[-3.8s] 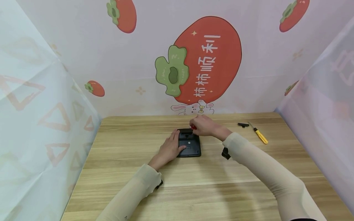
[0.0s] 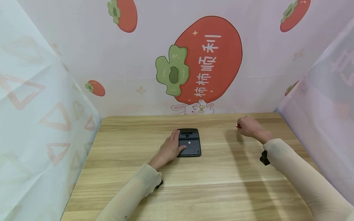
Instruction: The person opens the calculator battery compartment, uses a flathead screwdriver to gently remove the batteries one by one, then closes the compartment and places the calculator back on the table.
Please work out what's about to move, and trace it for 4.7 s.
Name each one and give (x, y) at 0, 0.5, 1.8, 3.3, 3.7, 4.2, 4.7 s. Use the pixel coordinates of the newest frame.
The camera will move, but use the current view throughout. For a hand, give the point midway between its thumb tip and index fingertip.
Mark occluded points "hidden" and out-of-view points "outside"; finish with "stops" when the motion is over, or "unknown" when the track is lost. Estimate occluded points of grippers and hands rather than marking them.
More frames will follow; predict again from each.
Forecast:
red battery: (238, 126) (244, 129) (248, 132) (248, 133) (248, 133) (251, 137) (251, 137)
right hand: (239, 128) (243, 131) (249, 134) (248, 134) (248, 134) (248, 131) (244, 126)

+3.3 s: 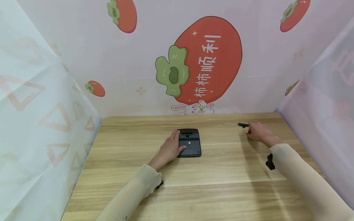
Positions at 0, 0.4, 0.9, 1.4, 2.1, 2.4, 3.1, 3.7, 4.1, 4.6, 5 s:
right hand: (248, 134) (248, 134) (248, 131) (244, 126) (242, 125) (242, 125) stops

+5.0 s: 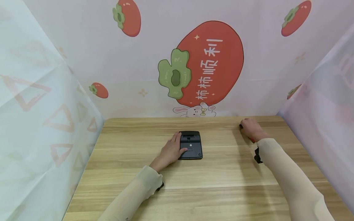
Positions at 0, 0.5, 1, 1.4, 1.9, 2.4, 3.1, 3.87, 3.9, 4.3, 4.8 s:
black battery compartment cover: (241, 126) (241, 127) (242, 126) (242, 126) (239, 125) (235, 125) (233, 125) (228, 125) (227, 125) (224, 126) (218, 127)
right hand: (241, 129) (241, 129) (242, 130) (241, 129) (238, 129) (234, 128) (232, 128) (227, 128) (227, 128) (222, 129) (217, 130)

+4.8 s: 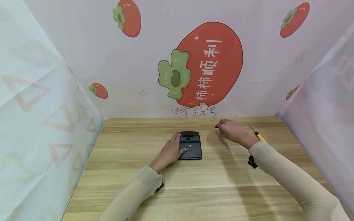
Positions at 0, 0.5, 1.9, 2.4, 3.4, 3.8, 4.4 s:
black battery compartment cover: (218, 128) (215, 128) (204, 132) (200, 133) (194, 135) (191, 136) (188, 136)
right hand: (216, 130) (213, 132) (202, 135) (199, 136) (192, 138) (189, 138) (186, 139)

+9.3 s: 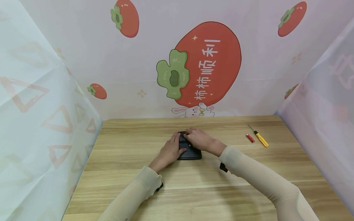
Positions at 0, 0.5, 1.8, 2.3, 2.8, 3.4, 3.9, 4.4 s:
right hand: (184, 138) (184, 137) (184, 138) (183, 137) (184, 137) (189, 133) (196, 132) (198, 140)

